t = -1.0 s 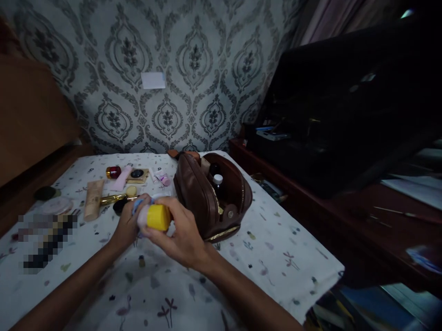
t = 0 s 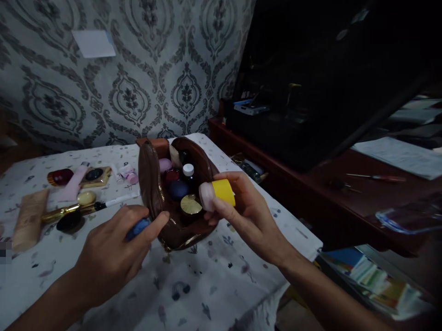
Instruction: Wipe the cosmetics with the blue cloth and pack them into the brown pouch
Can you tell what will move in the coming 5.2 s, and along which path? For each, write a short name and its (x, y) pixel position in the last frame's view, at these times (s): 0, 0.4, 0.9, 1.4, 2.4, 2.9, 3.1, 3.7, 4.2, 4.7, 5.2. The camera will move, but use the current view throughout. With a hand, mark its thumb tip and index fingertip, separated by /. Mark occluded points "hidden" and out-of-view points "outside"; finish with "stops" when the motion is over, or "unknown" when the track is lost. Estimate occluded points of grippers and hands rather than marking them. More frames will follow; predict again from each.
blue cloth: (138, 228) (139, 228) (142, 226) (142, 227) (144, 225) (144, 224) (147, 223) (148, 222) (139, 230) hidden hidden
yellow jar with pale cap: (218, 194) (180, 195) hidden hidden (175, 206) hidden hidden hidden hidden hidden hidden
left hand: (141, 231)/(167, 215) (141, 231)/(167, 217) (143, 229)/(169, 214) (143, 231)/(170, 214) (146, 229)/(172, 212) (144, 229)/(169, 211) (144, 227)/(168, 209) (146, 227)/(168, 209) (141, 236)/(160, 210) (102, 231)/(111, 223) (100, 208)/(111, 194)
right hand: (213, 199)/(213, 183) (176, 208)/(169, 189) (170, 211)/(168, 210) (171, 213)/(169, 210) (205, 238)/(192, 242) (178, 216)/(172, 217) (172, 211)/(170, 214) (168, 214)/(164, 220) (169, 210)/(164, 214) (182, 221)/(187, 239) (186, 253)/(176, 230)

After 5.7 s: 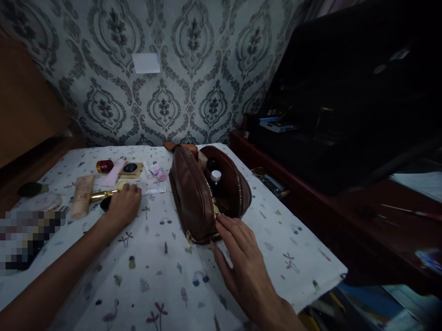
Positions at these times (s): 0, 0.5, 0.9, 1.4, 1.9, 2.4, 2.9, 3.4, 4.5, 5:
blue cloth: hidden hidden hidden hidden hidden (77, 196) (55, 187) hidden (139, 215) (132, 210)
small pink patterned tube: (157, 173) (157, 173) (157, 173) (157, 173) (157, 173) (157, 173) (157, 173) hidden (150, 217) (148, 214)
left hand: (134, 195)/(137, 195) (131, 196)/(134, 196) (132, 204)/(138, 200) (139, 207)/(140, 201) (124, 197)/(131, 189) (72, 175)/(77, 175) (49, 162)/(52, 165) (158, 178)/(164, 176) (142, 210)/(148, 202) (138, 204)/(141, 206)
right hand: (216, 243)/(209, 224) (214, 254)/(198, 242) (146, 232)/(134, 225) (138, 217)/(135, 214) (135, 218)/(134, 217) (138, 218)/(134, 218) (137, 218)/(134, 217) (143, 215)/(140, 212) (135, 224)/(135, 216) (135, 218)/(137, 208)

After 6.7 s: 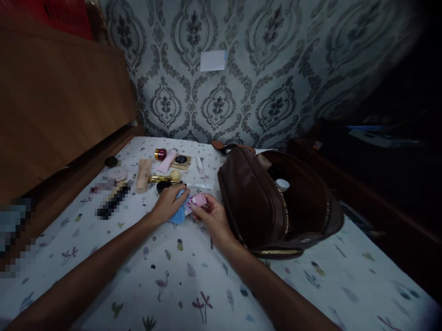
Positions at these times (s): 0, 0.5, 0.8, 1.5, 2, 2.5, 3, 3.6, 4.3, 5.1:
blue cloth: (179, 211) (177, 212) (161, 210) (174, 214) (177, 216) (173, 214) (176, 214) (180, 213) (170, 211) (177, 220)
small pink patterned tube: (195, 202) (194, 205) (186, 207) (189, 213) (189, 215) (187, 208) (188, 210) (189, 214) (190, 205) (194, 211)
right hand: (189, 204)/(195, 200) (191, 201)/(193, 199) (185, 211)/(187, 200) (189, 203)/(191, 207) (189, 203)/(195, 215) (187, 211)/(190, 203) (187, 210)/(190, 209) (190, 203)/(197, 216) (198, 198)/(198, 202) (187, 213)/(191, 207)

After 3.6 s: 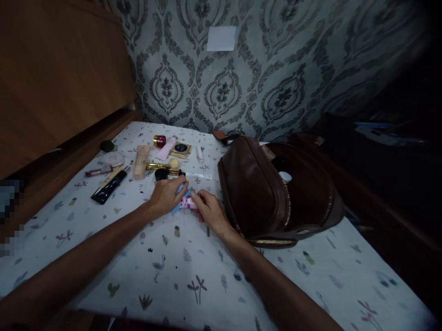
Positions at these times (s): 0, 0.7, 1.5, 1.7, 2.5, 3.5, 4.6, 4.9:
blue cloth: (178, 201) (168, 198) (175, 208) (171, 206) (172, 200) (175, 201) (172, 199) (177, 203)
small pink patterned tube: (189, 202) (189, 193) (191, 200) (193, 194) (199, 192) (203, 185) (207, 181) (219, 182)
left hand: (187, 183)/(185, 189) (183, 177)/(178, 186) (192, 184)/(187, 192) (188, 180)/(184, 188) (187, 174)/(182, 177) (190, 174)/(184, 179) (189, 182)/(184, 177) (195, 185)/(191, 179)
right hand: (189, 191)/(195, 205) (198, 186)/(197, 191) (186, 201)/(190, 196) (193, 193)/(196, 187) (196, 195)/(198, 184) (206, 185)/(208, 179) (208, 185)/(211, 174) (218, 186)/(220, 172)

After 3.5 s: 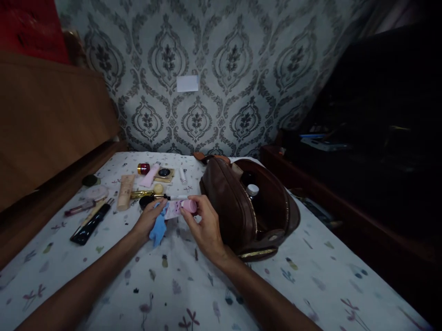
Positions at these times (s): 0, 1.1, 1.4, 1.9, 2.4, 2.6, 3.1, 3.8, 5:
blue cloth: (158, 228) (155, 226) (160, 230) (191, 236) (220, 233) (220, 233) (220, 233) (220, 232) (216, 231)
small pink patterned tube: (182, 208) (182, 205) (191, 204) (227, 199) (289, 188) (297, 192) (275, 199) (272, 202) hidden
left hand: (170, 199)/(167, 204) (170, 207)/(167, 202) (176, 209)/(173, 203) (210, 205)/(205, 206) (233, 217)/(249, 203) (232, 217)/(249, 207) (230, 216)/(245, 207) (230, 218)/(245, 206) (226, 217)/(243, 203)
right hand: (184, 208)/(186, 202) (184, 208)/(186, 198) (192, 208)/(191, 196) (230, 202)/(230, 185) (308, 185)/(311, 169) (303, 190)/(303, 177) (272, 201)/(269, 195) (270, 198)/(271, 201) (251, 208)/(244, 199)

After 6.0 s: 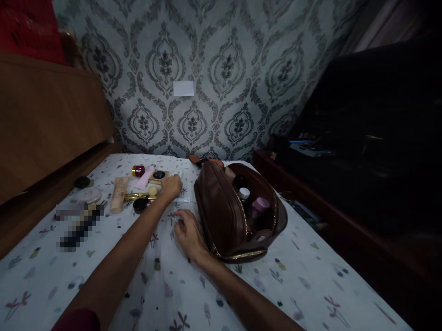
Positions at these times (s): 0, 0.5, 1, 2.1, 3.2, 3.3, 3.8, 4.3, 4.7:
blue cloth: hidden hidden hidden hidden (150, 210) (162, 219) (165, 227) (156, 224) (148, 223)
slim white cosmetic stick: (180, 180) (181, 181) (183, 189) stops
long white tube: (182, 200) (182, 200) (182, 200) (182, 200) (168, 219) (174, 224) (176, 229) (171, 225) (162, 217)
left hand: (180, 181)/(176, 180) (173, 183)/(174, 181) (175, 187)/(174, 189) (174, 203)/(174, 199) (154, 196)/(155, 193) (164, 205)/(167, 201) (168, 214)/(167, 217) (157, 211)/(156, 216) (137, 214)/(142, 210)
right hand: (178, 225)/(171, 215) (180, 226)/(172, 219) (177, 227)/(169, 224) (177, 229)/(169, 226) (178, 229)/(168, 221) (176, 230)/(168, 224) (175, 233)/(170, 222) (177, 231)/(172, 223) (175, 232)/(167, 227)

